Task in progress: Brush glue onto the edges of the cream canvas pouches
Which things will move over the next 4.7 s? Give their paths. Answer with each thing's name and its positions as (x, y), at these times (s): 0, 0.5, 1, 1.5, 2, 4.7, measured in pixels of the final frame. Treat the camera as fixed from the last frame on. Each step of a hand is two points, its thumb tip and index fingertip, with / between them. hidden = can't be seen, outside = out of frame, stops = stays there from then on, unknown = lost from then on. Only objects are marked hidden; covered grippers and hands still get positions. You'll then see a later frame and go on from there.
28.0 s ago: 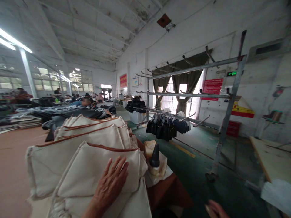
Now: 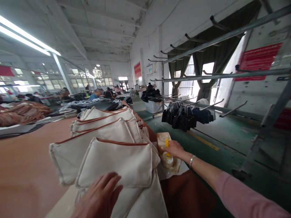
yellow-handled glue brush: (167, 147) (175, 152) (181, 154) (183, 159) (171, 154) (207, 172)
cream canvas pouch with brown trim: (116, 164) (114, 163) (109, 172) (108, 175) (109, 178) hidden
left hand: (121, 190)/(121, 179) (137, 148)/(138, 148) (137, 155)/(136, 159) (139, 158)/(143, 156) (139, 161)/(142, 161) unknown
right hand: (162, 148)/(167, 149) (171, 154)/(169, 154) (181, 152)/(180, 154) (183, 156)/(184, 160) (171, 147)/(172, 153) (212, 165)/(216, 175)

